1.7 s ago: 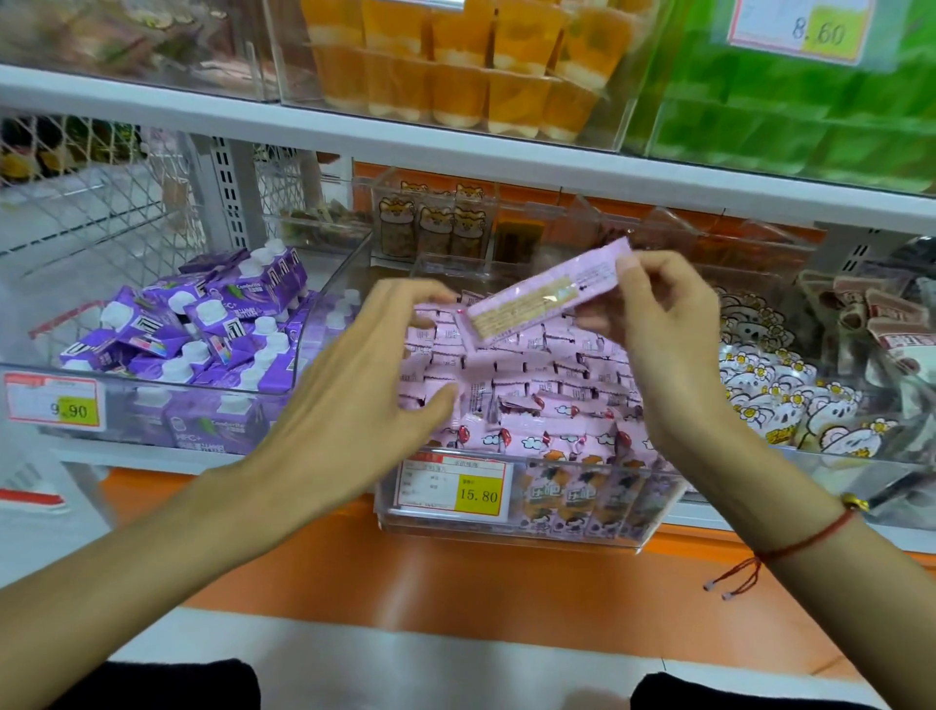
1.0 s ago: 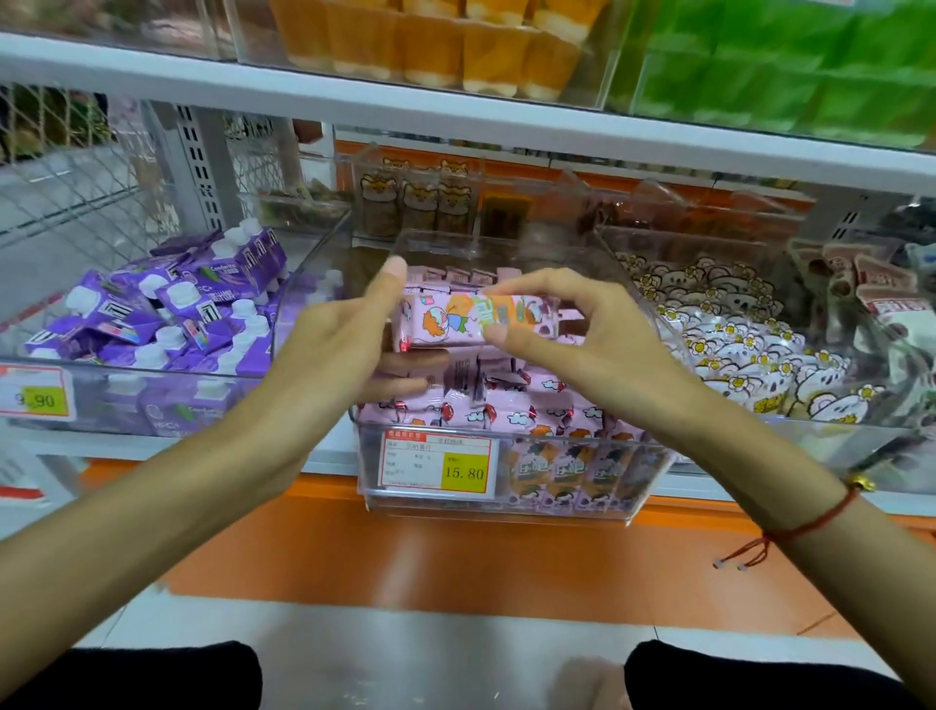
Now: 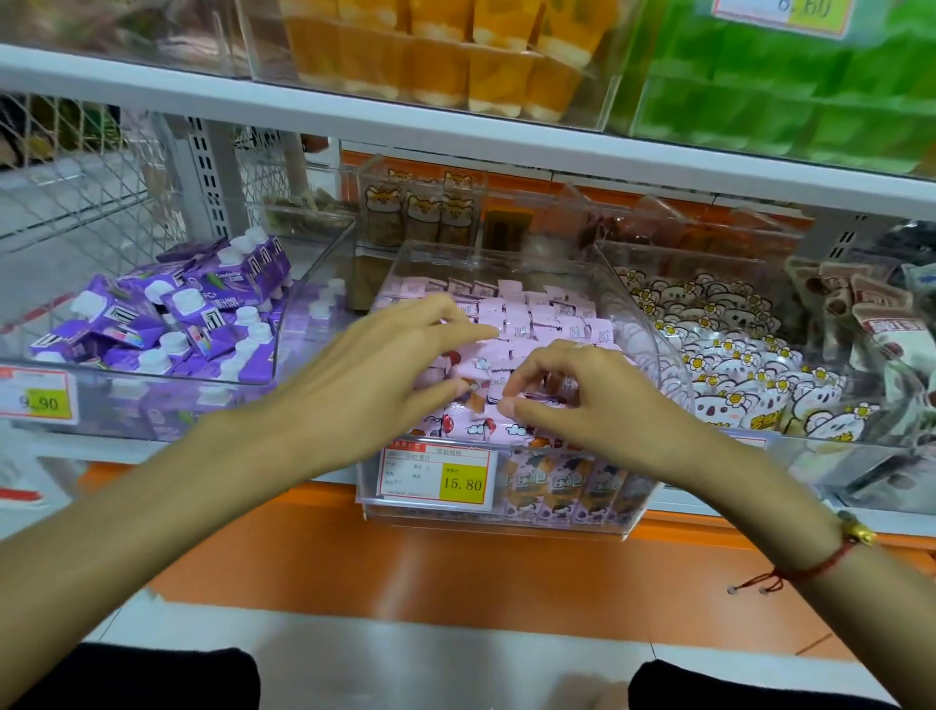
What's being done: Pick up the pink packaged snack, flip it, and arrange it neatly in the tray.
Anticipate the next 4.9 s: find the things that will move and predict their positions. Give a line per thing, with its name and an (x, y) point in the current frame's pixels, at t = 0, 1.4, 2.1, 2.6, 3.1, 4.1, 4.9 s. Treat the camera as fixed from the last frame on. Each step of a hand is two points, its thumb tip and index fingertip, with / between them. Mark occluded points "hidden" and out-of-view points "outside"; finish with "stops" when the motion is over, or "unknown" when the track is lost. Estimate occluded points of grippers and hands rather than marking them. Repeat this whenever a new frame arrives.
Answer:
pink packaged snack bar: hidden (422, 379) (431, 354) (474, 299) (441, 298) (432, 377) hidden
left hand: (475, 378)/(501, 328) (400, 384)/(370, 326) (394, 388)/(401, 386) (386, 373)/(448, 319) (384, 287)/(414, 287) (447, 386)/(454, 349) (379, 377)/(365, 315)
right hand: (497, 402)/(505, 404) (406, 359)/(414, 364) (444, 302)/(437, 307) (528, 260)/(509, 263) (493, 300)/(503, 293) (484, 381)/(494, 395) (384, 365)/(382, 364)

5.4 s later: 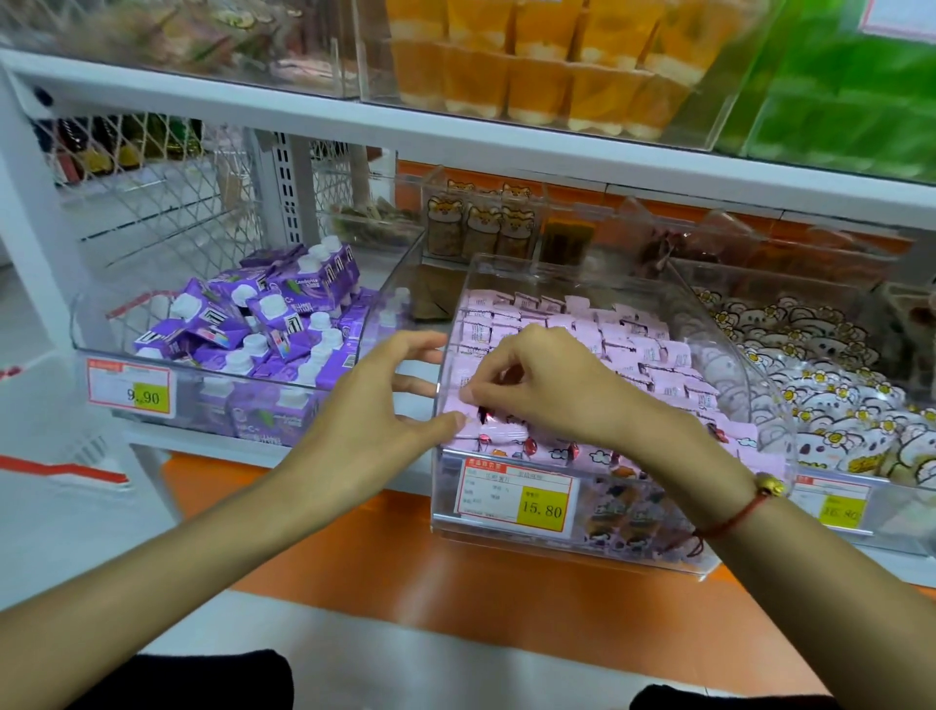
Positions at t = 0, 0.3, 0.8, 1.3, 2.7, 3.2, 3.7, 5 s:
pink packaged snack bar: (461, 407) (469, 372) (499, 313) (491, 334) (489, 361) (477, 401) (486, 416) hidden
left hand: (469, 413)/(458, 334) (471, 414)/(461, 340) (487, 364)/(498, 259) (444, 288)/(457, 314) (460, 389)/(466, 327) (473, 408)/(474, 374) (489, 419)/(496, 389) (449, 366)/(454, 334)
right hand: (460, 388)/(468, 405) (481, 314)/(472, 329) (568, 300)/(551, 307) (488, 355)/(495, 276) (463, 378)/(506, 377) (500, 393)/(481, 356) (511, 425)/(500, 381) (462, 347)/(463, 344)

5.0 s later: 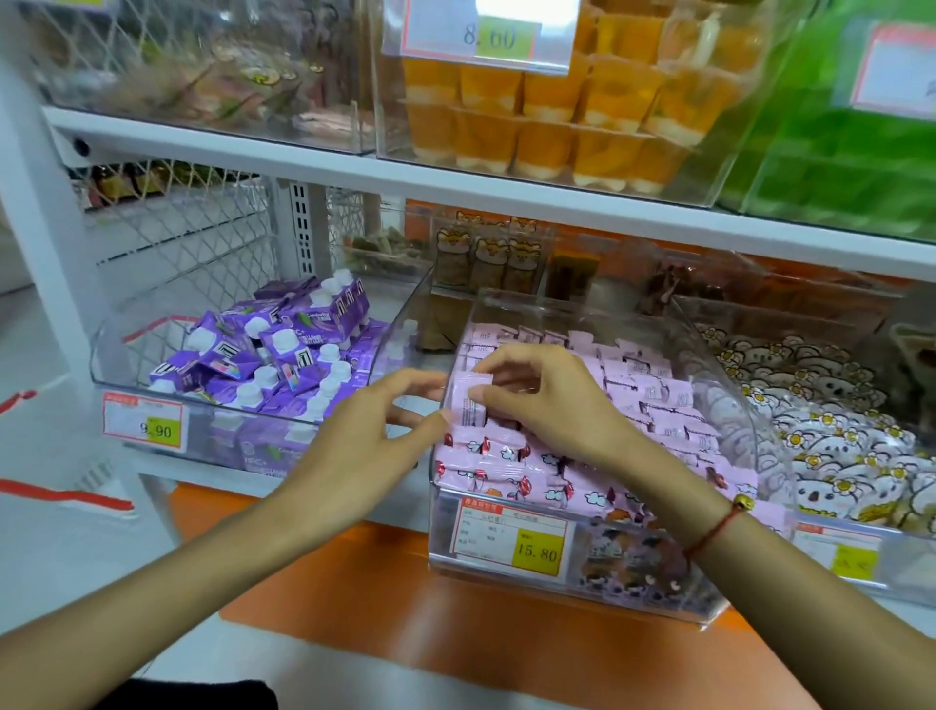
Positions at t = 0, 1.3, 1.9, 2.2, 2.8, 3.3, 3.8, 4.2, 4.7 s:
pink packaged snack bar: (469, 400) (541, 320) (466, 416) (469, 422) hidden hidden hidden hidden hidden
pink packaged snack bar: hidden hidden hidden hidden (510, 416) (510, 394) (514, 318) (552, 353) (571, 347)
left hand: (456, 408)/(462, 376) (438, 352)/(434, 325) (457, 413)/(465, 362) (458, 415)/(462, 357) (519, 417)/(528, 396) (526, 353)/(521, 355) (439, 268)/(456, 277) (520, 355)/(530, 311) (528, 370)/(536, 343)
right hand: (469, 388)/(470, 384) (511, 339)/(546, 296) (465, 389)/(472, 392) (487, 401)/(467, 399) (522, 444)/(532, 405) (523, 445)/(530, 412) (536, 363)/(539, 309) (593, 318)/(556, 356) (586, 340)/(590, 323)

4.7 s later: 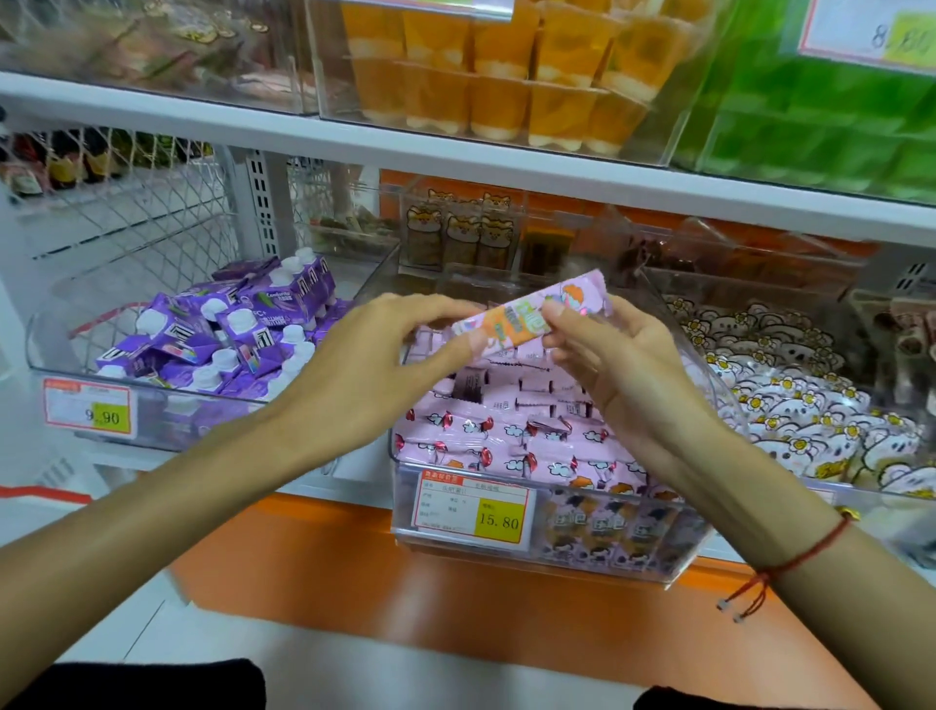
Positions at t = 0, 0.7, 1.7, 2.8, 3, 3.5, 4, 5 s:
pink packaged snack bar: (529, 315) (474, 377) hidden hidden hidden hidden hidden hidden
pink packaged snack bar: hidden hidden (511, 402) (535, 318) (539, 320) (594, 294) (549, 349) hidden
left hand: (484, 338)/(494, 312) (409, 358)/(419, 340) (517, 403)/(517, 381) (499, 258)/(512, 259) (515, 287)/(521, 278) (499, 314)/(499, 297) (474, 390)/(498, 384) (503, 385)/(529, 360)
right hand: (545, 307)/(551, 290) (458, 372)/(461, 334) (535, 400)/(525, 397) (564, 305)/(542, 322) (585, 286)/(545, 311) (606, 297)/(621, 286) (552, 339)/(570, 313) (572, 359)/(555, 359)

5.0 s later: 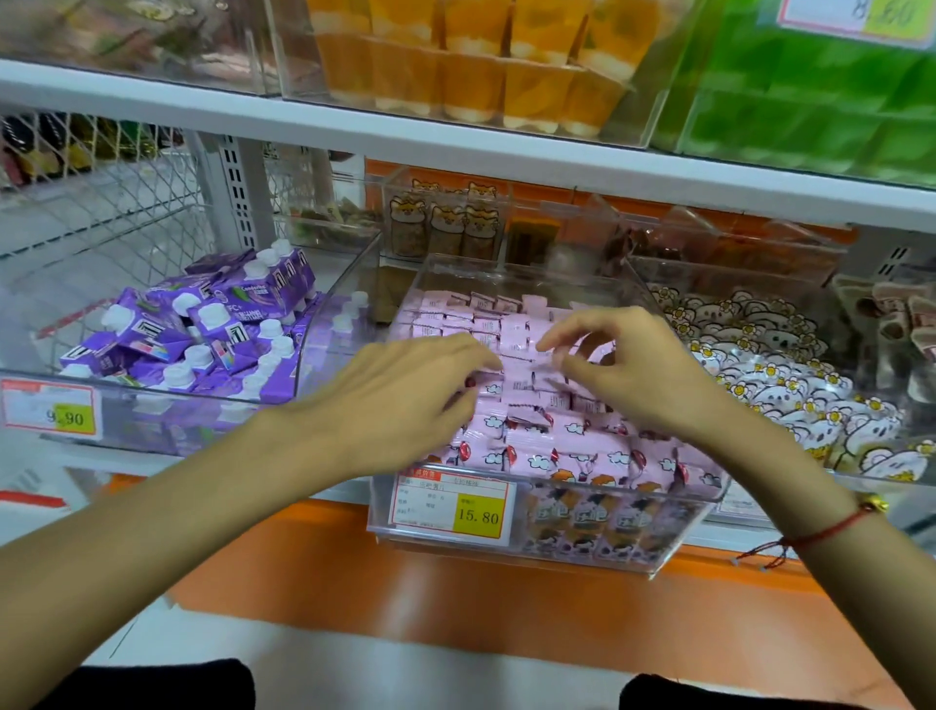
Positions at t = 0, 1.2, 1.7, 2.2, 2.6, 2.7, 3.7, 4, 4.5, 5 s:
pink packaged snack bar: hidden (508, 385) (506, 375) (521, 354) (546, 311) (530, 308) (589, 268) (544, 330) (507, 380) hidden
left hand: (482, 378)/(509, 352) (514, 375)/(512, 331) (494, 332)/(494, 341) (474, 361)/(485, 367) (504, 367)/(544, 284) (515, 341)/(529, 281) (500, 335)/(504, 296) (477, 375)/(489, 374) (464, 379)/(488, 362) (520, 395)/(530, 376)
right hand: (554, 349)/(536, 349) (513, 349)/(512, 356) (531, 381)/(518, 382) (511, 343)/(521, 338) (569, 276)/(543, 300) (571, 262)/(536, 302) (549, 306)/(565, 280) (512, 342)/(568, 291) (518, 370)/(504, 342) (579, 341)/(557, 337)

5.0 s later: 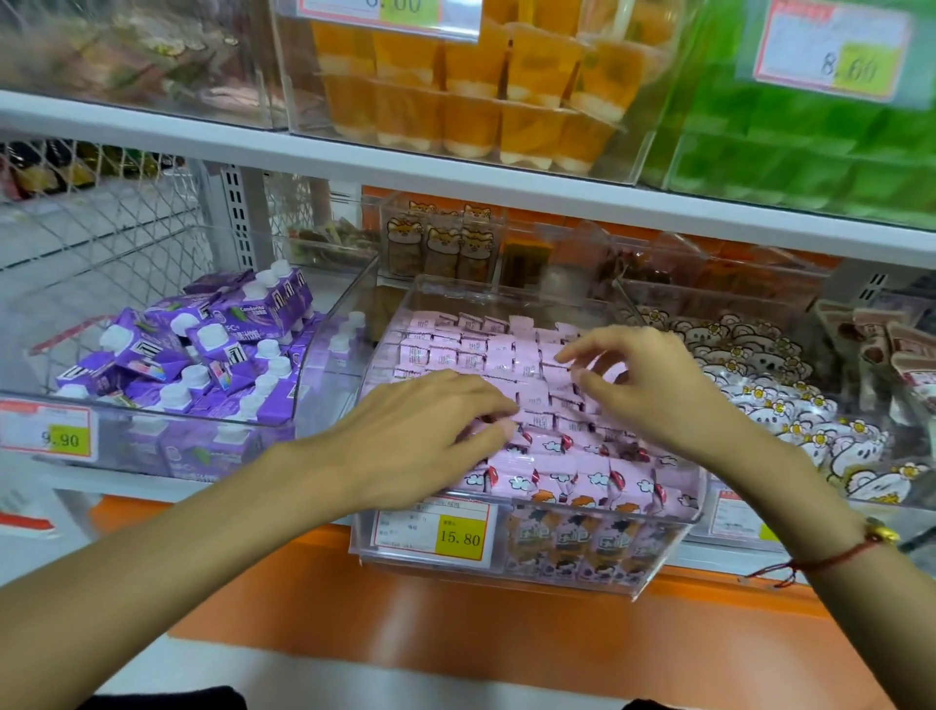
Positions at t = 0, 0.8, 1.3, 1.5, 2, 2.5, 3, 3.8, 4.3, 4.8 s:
pink packaged snack bar: hidden (540, 400) (556, 354) (541, 339) (585, 310) (551, 358) (539, 402) hidden hidden hidden
left hand: (515, 418)/(525, 399) (527, 436)/(518, 418) (547, 375)/(530, 316) (508, 333)/(528, 344) (496, 331)/(517, 350) (504, 408)/(510, 406) (506, 408)/(508, 398) (535, 410)/(540, 399) (540, 422)/(563, 408) (538, 426)/(563, 424)
right hand: (572, 365)/(552, 360) (541, 370)/(538, 378) (620, 314)/(596, 319) (618, 299)/(598, 310) (575, 326)/(580, 306) (543, 350)/(567, 299) (530, 416)/(529, 383) (582, 373)/(569, 370) (546, 420)/(548, 409) (554, 383)/(556, 381)

